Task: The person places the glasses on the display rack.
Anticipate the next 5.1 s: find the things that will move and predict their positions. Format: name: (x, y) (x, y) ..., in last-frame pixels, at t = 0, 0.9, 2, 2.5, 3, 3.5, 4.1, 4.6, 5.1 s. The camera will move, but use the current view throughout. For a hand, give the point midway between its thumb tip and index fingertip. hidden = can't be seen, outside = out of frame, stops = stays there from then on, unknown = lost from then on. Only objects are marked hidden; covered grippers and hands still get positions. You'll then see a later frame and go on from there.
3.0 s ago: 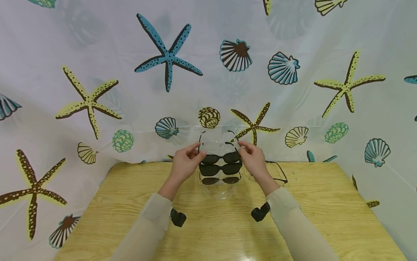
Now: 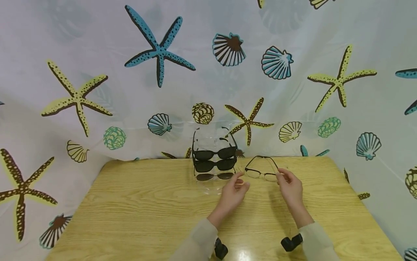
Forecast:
half-rim clear-lens eyeglasses: (262, 174) (263, 174) (265, 183) (268, 181) (270, 177) (269, 173) (267, 166) (263, 160) (250, 153)
left hand: (232, 172) (236, 164) (237, 171) (240, 169) (242, 165) (240, 161) (238, 156) (233, 151) (222, 145)
right hand: (260, 166) (262, 169) (263, 174) (267, 172) (270, 168) (269, 163) (267, 156) (264, 150) (254, 142)

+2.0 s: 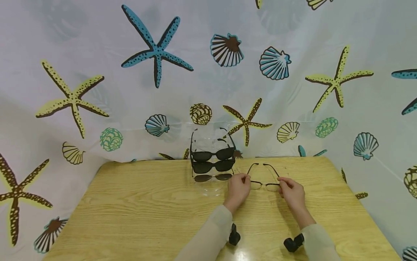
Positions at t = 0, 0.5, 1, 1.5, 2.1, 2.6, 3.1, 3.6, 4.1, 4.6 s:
half-rim clear-lens eyeglasses: (264, 184) (267, 182) (269, 178) (268, 174) (266, 167) (262, 161) (250, 154) (233, 150) (220, 149) (214, 148)
left hand: (235, 172) (238, 170) (240, 165) (239, 162) (236, 157) (231, 152) (221, 146) (204, 143) (193, 142) (188, 142)
right hand: (262, 175) (266, 173) (268, 168) (267, 163) (266, 157) (263, 151) (253, 142) (237, 138) (226, 136) (220, 136)

